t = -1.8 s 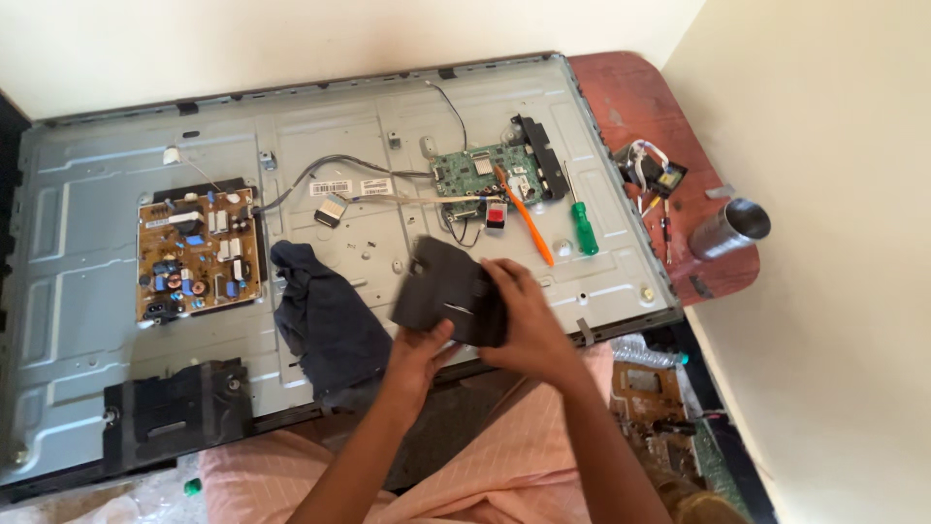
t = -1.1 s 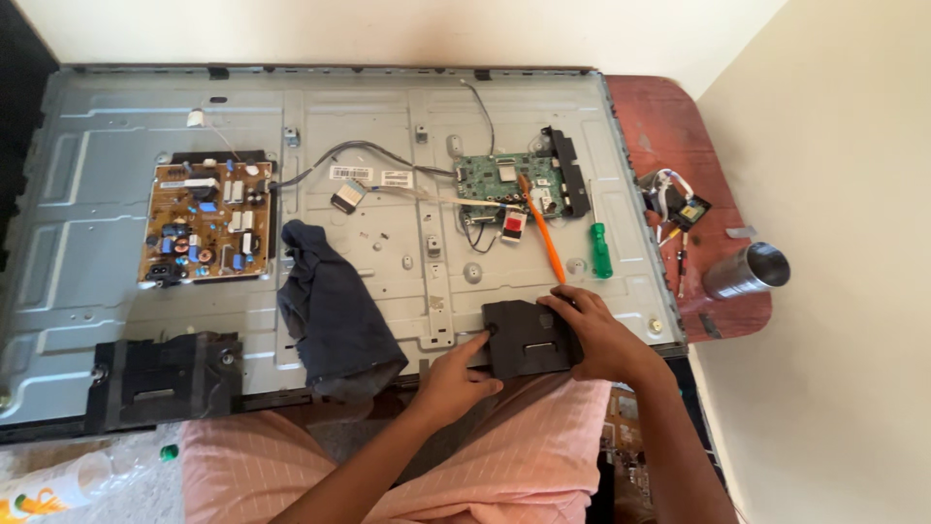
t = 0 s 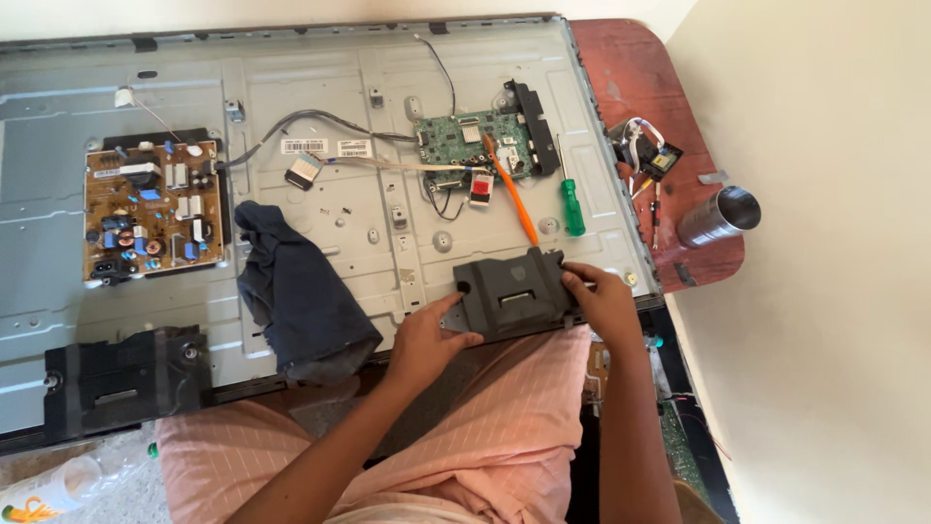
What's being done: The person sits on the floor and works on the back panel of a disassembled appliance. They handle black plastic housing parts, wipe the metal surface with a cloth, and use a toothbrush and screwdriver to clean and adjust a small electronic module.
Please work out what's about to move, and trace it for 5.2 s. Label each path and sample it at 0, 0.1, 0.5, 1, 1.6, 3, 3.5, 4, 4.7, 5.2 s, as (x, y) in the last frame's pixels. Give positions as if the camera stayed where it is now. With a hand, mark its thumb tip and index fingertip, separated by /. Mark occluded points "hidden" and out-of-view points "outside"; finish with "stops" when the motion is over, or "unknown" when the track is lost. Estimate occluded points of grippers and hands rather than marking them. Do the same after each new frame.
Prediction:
black plastic housing cover: (127, 383) (127, 383) (127, 383) (127, 383) (127, 383) (118, 408) (111, 407) (118, 409) (92, 398) (113, 406)
left hand: (481, 342)/(458, 295) (481, 334)/(457, 285) (478, 340)/(458, 289) (476, 354)/(460, 298) (474, 355)/(458, 298) (159, 462)/(121, 348) (147, 448)/(116, 347) (140, 458)/(126, 347) (121, 448)/(98, 341) (124, 459)/(114, 341)
right hand: (566, 277)/(569, 263) (568, 272)/(570, 260) (568, 281)/(567, 267) (566, 302)/(569, 281) (563, 315)/(570, 284) (506, 347)/(492, 278) (513, 338)/(498, 270) (510, 344)/(497, 274) (511, 339)/(504, 270) (523, 339)/(516, 266)

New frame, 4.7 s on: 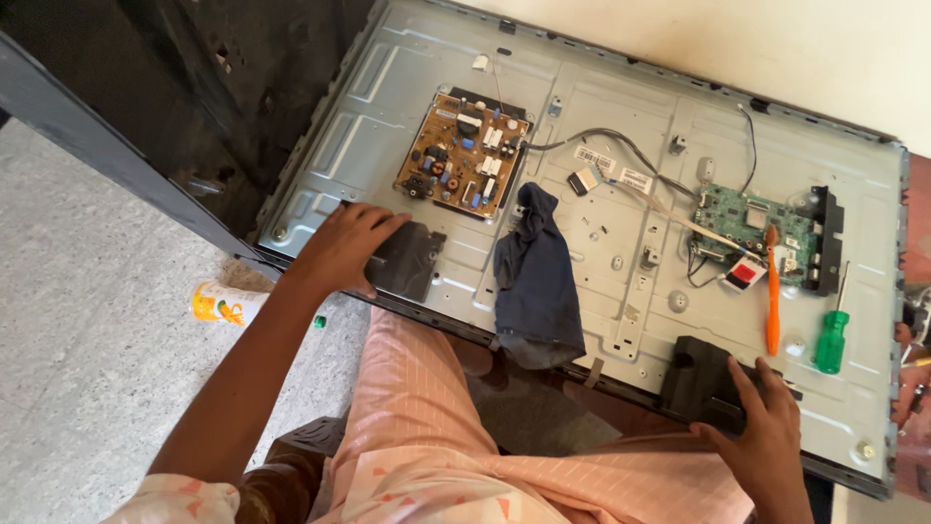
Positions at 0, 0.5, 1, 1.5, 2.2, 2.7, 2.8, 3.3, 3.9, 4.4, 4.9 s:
black plastic housing cover: (722, 389) (723, 389) (738, 398) (749, 400) (760, 400) (761, 408) (759, 407) (758, 411) (772, 410) (754, 400) (751, 393)
black plastic housing cover: (390, 253) (392, 267) (400, 251) (401, 249) (403, 249) (400, 251) (400, 250) (398, 249) (398, 249) (401, 251) (362, 246)
left hand: (367, 298)/(404, 217) (361, 306)/(408, 223) (365, 287)/(415, 216) (366, 289)/(414, 215) (368, 293)/(415, 215) (367, 293)/(411, 216) (367, 293)/(414, 214) (366, 289)/(410, 214) (367, 289)/(414, 213) (375, 282)/(410, 218) (341, 281)/(375, 210)
right hand: (694, 426)/(733, 359) (699, 433)/(741, 363) (728, 441)/(741, 362) (728, 444)/(744, 361) (737, 444)/(758, 361) (742, 454)/(763, 369) (740, 454)/(760, 368) (740, 463)/(770, 367) (758, 457)/(775, 372) (732, 448)/(771, 366) (732, 421)/(788, 349)

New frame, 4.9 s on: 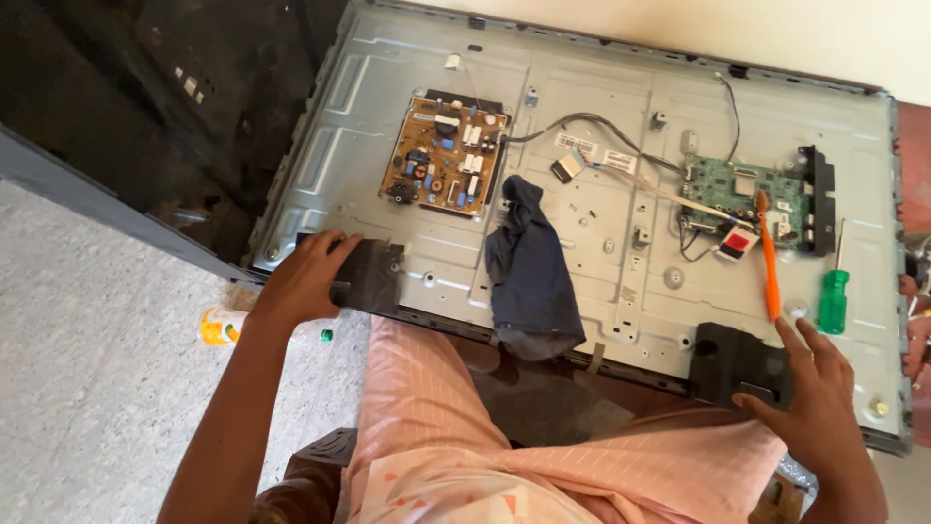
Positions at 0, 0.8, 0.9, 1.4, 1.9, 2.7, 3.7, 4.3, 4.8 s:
black plastic housing cover: (751, 371) (736, 366) (735, 368) (741, 366) (741, 371) (743, 368) (694, 370) stops
black plastic housing cover: (349, 272) (366, 291) (365, 291) (337, 288) (355, 278) (361, 278) (483, 311) (372, 273) (331, 275)
left hand: (334, 308)/(358, 236) (348, 317)/(379, 251) (346, 321)/(378, 253) (324, 317)/(345, 249) (338, 303)/(362, 239) (340, 305)/(372, 239) (450, 337)/(499, 262) (329, 336)/(282, 283) (338, 377)/(297, 335)
right hand: (739, 401)/(784, 322) (713, 390)/(752, 318) (713, 392)/(752, 321) (713, 389)/(753, 319) (714, 392)/(755, 320) (708, 396)/(750, 324) (504, 387)/(509, 267) (398, 320)/(402, 232) (360, 320)/(353, 240)

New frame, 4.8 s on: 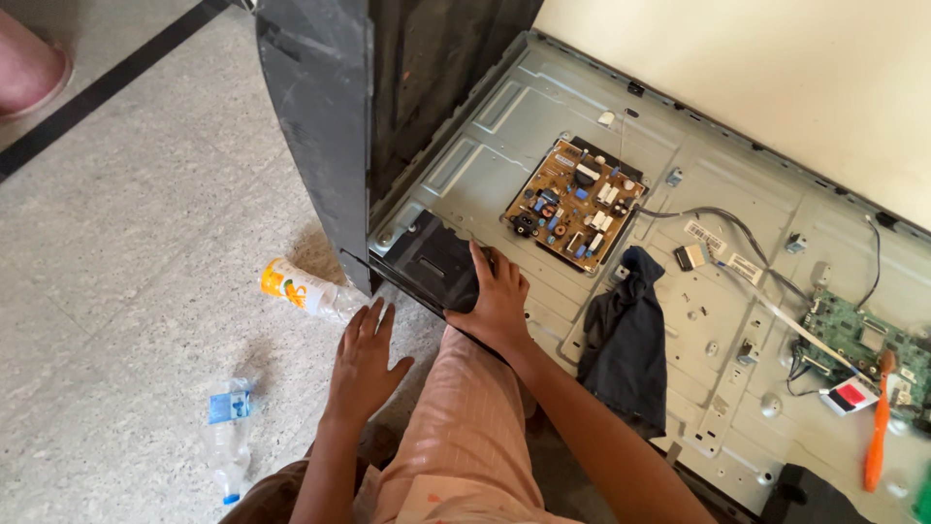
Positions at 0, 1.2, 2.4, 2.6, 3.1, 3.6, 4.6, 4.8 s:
black plastic housing cover: (812, 502) (812, 502) (812, 502) (812, 502) (812, 502) (812, 502) outside outside
black plastic housing cover: (441, 265) (441, 263) (443, 261) (454, 272) (471, 293) (494, 291) (509, 299) (502, 295)
left hand: (409, 362)/(389, 308) (426, 351)/(406, 301) (431, 346)/(414, 295) (434, 342)/(415, 291) (436, 340)/(414, 285) (473, 339)/(500, 262) (475, 326)/(528, 265) (471, 322)/(523, 263)
right hand: (448, 317)/(474, 242) (444, 310)/(453, 241) (445, 308)/(454, 244) (459, 325)/(467, 254) (480, 352)/(487, 275) (600, 359)/(632, 316) (781, 491)/(842, 479) (787, 497)/(847, 483)

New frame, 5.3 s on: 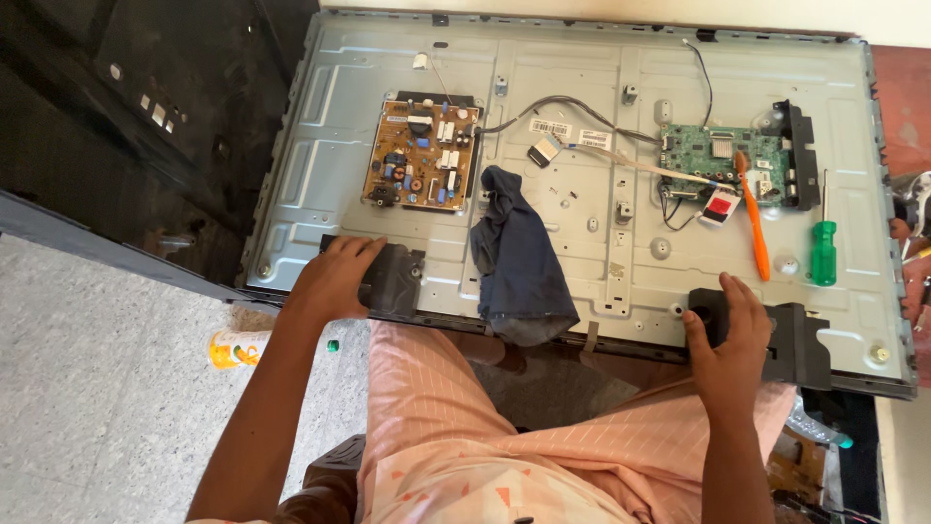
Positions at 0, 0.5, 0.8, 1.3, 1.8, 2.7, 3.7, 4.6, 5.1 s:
left hand: (362, 314)/(380, 237) (357, 306)/(376, 232) (355, 306)/(372, 229) (385, 311)/(382, 231) (524, 342)/(521, 289) (700, 411)/(683, 343) (627, 356)/(620, 291) (402, 309)/(331, 257) (407, 304)/(335, 252)
right hand: (686, 315)/(725, 278) (694, 320)/(734, 284) (763, 336)/(827, 309) (684, 350)/(793, 313) (777, 365)/(832, 359) (791, 364)/(828, 346) (808, 369)/(862, 348) (742, 337)/(783, 306) (536, 308)/(551, 261)

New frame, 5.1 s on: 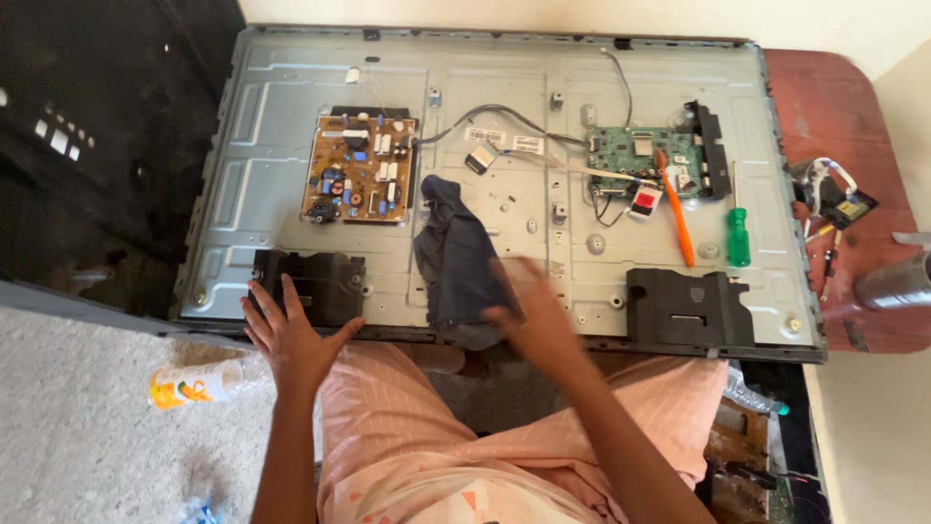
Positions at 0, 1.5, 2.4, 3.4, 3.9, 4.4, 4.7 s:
black plastic housing cover: (307, 288) (336, 289) (327, 293) (315, 298) (306, 297) (307, 303) (306, 308)
dark blue cloth: (463, 265) (522, 214) (522, 215) (513, 238) stops
left hand: (362, 321)/(284, 274) (391, 330)/(308, 276) (387, 327)/(297, 268) (264, 314)/(268, 306) (263, 312)/(259, 302) (265, 320)/(259, 307) (268, 323)/(257, 311)
right hand: (491, 313)/(502, 267) (509, 269)/(519, 235) (509, 270)/(519, 235) (353, 337)/(316, 265) (355, 333)/(318, 262) (355, 342)/(318, 270) (354, 347)/(316, 274)

